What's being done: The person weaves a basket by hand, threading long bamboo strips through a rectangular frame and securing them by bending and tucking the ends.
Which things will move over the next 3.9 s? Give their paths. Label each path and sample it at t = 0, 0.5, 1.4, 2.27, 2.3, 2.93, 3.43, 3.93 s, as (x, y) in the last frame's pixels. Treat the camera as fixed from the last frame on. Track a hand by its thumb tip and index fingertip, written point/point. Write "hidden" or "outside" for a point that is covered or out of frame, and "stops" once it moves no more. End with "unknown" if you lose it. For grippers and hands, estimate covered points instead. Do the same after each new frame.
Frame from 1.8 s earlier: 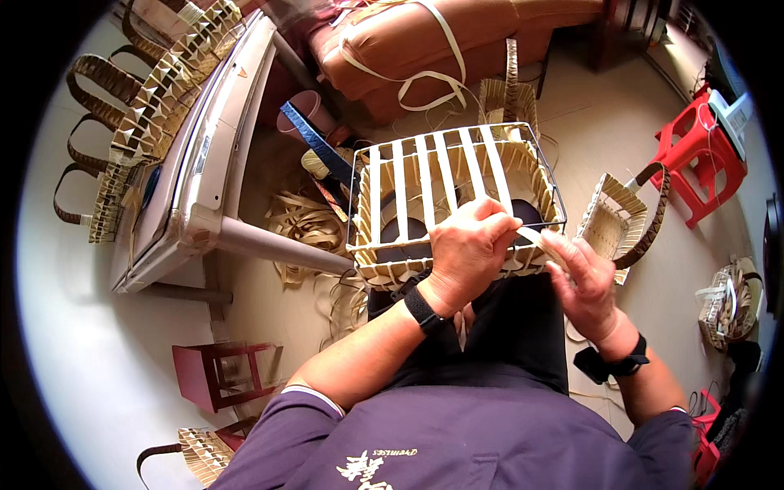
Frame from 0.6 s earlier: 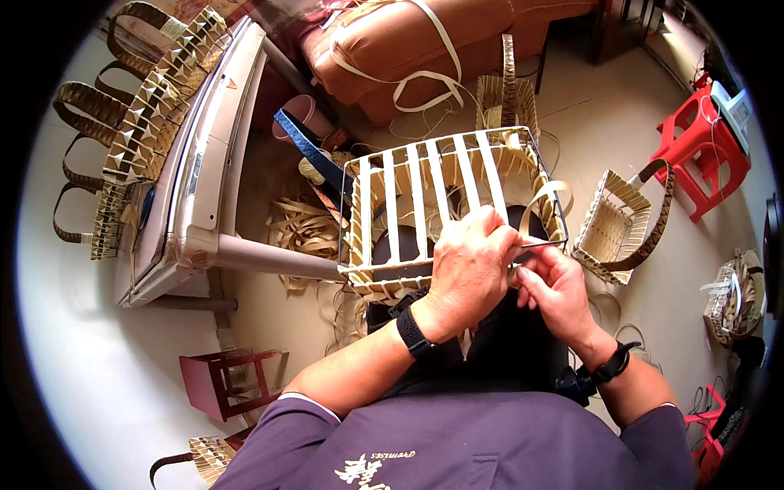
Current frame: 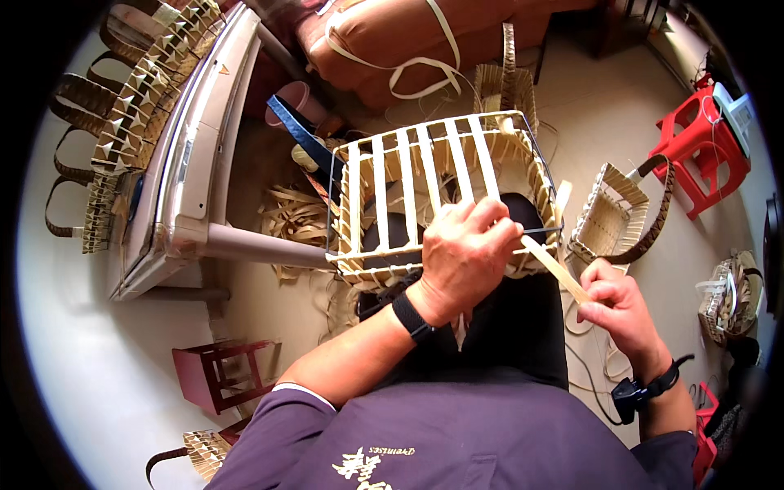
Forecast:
long bamboo weaving strip: (554, 267) (586, 314) (543, 201) (549, 214) (546, 216) (544, 219) (575, 293) (589, 279)
left hand: (525, 250)/(522, 244) (525, 233)/(517, 236) (523, 244)/(521, 237) (523, 239)/(523, 238) (523, 239)/(523, 238) (522, 236)/(518, 236) (527, 234)/(522, 235) (519, 236)/(515, 239)
right hand: (587, 317)/(591, 322) (618, 446)/(618, 446) (588, 176)/(578, 195) (562, 272)/(574, 262) (549, 275)/(562, 263) (538, 266)/(534, 257) (603, 379)/(604, 374) (610, 365)/(613, 342)

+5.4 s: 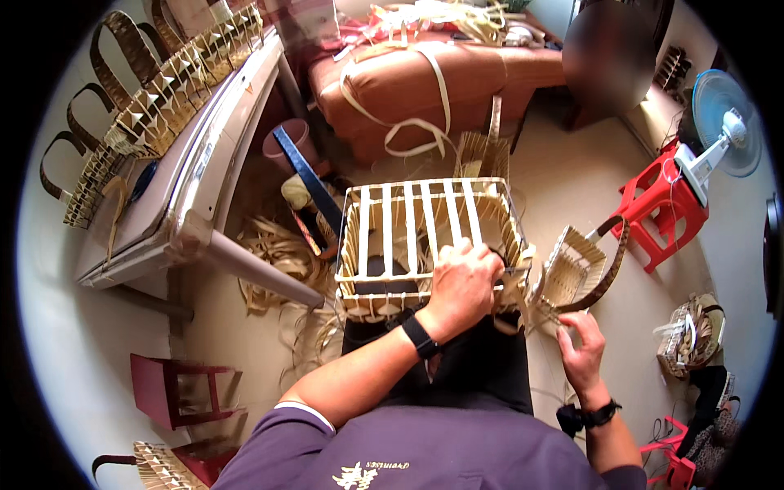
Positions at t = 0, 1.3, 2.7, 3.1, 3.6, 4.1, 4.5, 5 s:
long bamboo weaving strip: (533, 306) (514, 294) (528, 335) (529, 313) (511, 295) (518, 311) (508, 316) (546, 348)
right hand: (569, 338)/(572, 327) (537, 312)/(547, 315) (560, 401)/(552, 396) (566, 448)/(564, 431) (522, 320)/(524, 320) (537, 291)/(510, 300) (521, 290)/(498, 299) (578, 450)/(578, 450)

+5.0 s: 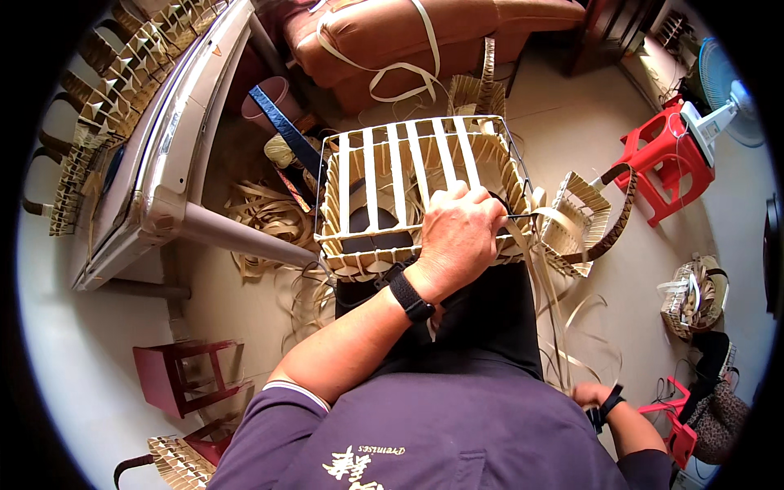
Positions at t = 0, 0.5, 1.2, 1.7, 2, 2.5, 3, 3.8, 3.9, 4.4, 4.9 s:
long bamboo weaving strip: (548, 300) (509, 241) (510, 238) (542, 316) (506, 228) (517, 249) (553, 292) (555, 306) (557, 304) (520, 248) (545, 308)
right hand: (580, 405)/(580, 405) (545, 260)/(552, 263) (563, 291)/(569, 290) (594, 347)/(597, 347) (512, 240)/(534, 245) (550, 270)/(553, 272) (594, 353)/(596, 354) (593, 397)/(594, 397) (601, 420)/(605, 420) (541, 251)/(544, 253) (603, 422)/(605, 418)

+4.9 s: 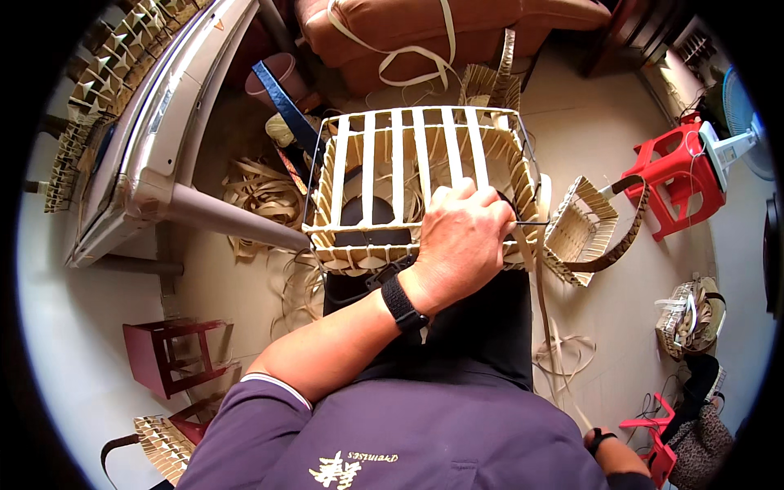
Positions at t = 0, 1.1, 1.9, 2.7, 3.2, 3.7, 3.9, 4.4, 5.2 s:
rectangular wire-frame woven basket: (419, 189) (428, 189) (436, 183) (421, 183) (421, 182) (428, 194) (420, 182) (412, 193) (420, 213)
long bamboo weaving strip: (543, 312) (530, 270) (523, 246) (542, 232) (545, 241) (622, 199) (553, 119) (505, 142) (522, 186)
left hand: (528, 237)/(522, 239) (519, 234)/(513, 235) (519, 236)/(512, 236) (508, 237)/(504, 234) (504, 245)/(505, 235) (570, 172)/(543, 145) (573, 104)/(547, 97) (506, 117)/(483, 113) (512, 123)/(504, 117)
right hand: (585, 432)/(586, 427) (564, 333)/(565, 327) (531, 275)/(534, 273) (591, 242)/(586, 264) (588, 255)/(584, 274) (636, 84)/(632, 117) (566, 12)/(587, 44) (495, 67)/(521, 82) (557, 105)/(548, 108)

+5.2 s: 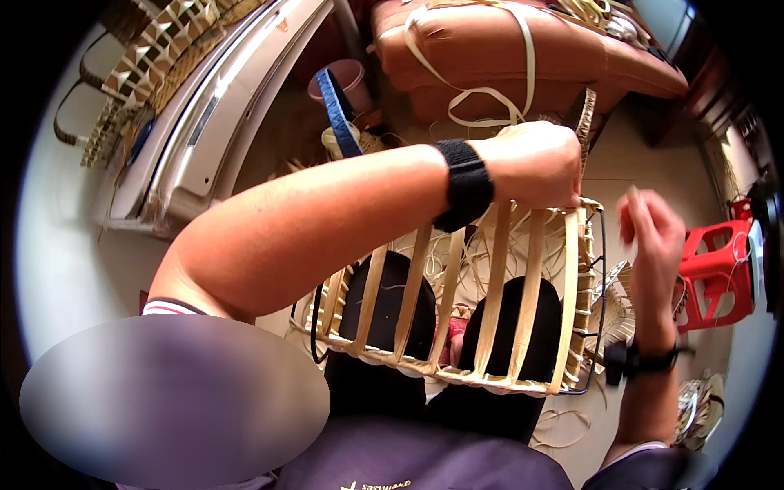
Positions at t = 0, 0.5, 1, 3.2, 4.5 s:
rectangular wire-frame woven basket: (459, 294) (450, 296) (441, 297) (460, 261) (462, 256)
long bamboo weaving strip: (570, 288) (567, 292) (556, 289) (537, 265) (548, 283)
left hand: (578, 215)/(571, 204) (589, 221)/(564, 228) (578, 219)/(551, 223) (557, 250)/(545, 235) (545, 279)/(538, 274)
right hand: (630, 204)/(620, 203) (593, 292)/(584, 273) (589, 282)/(575, 201) (552, 261)/(547, 253) (575, 272)/(557, 268)

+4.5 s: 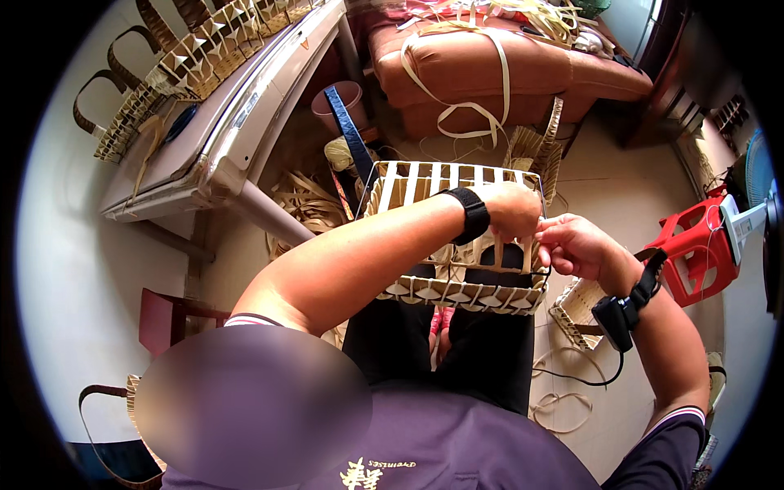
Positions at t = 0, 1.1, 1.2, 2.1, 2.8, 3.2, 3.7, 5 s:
rectangular wire-frame woven basket: (456, 239) (451, 232) (446, 233) (456, 232) (450, 232) (441, 232) (444, 234) (458, 234)
long bamboo weaving strip: (529, 254) (531, 256) (526, 258) (503, 336) (575, 373) (615, 377) (548, 306) (564, 339)
left hand: (527, 252)/(521, 250) (548, 285)/(557, 305) (538, 292)/(546, 312) (509, 294)/(519, 273) (533, 284)/(535, 281) (525, 270)/(519, 272) (523, 279)/(525, 277) (528, 292)/(533, 288)
right hand: (550, 239)/(535, 237) (549, 264)/(543, 271) (546, 260)/(539, 258) (535, 304)/(529, 311) outside (648, 436)/(645, 433) (574, 327)/(578, 317) (594, 385)/(593, 394)

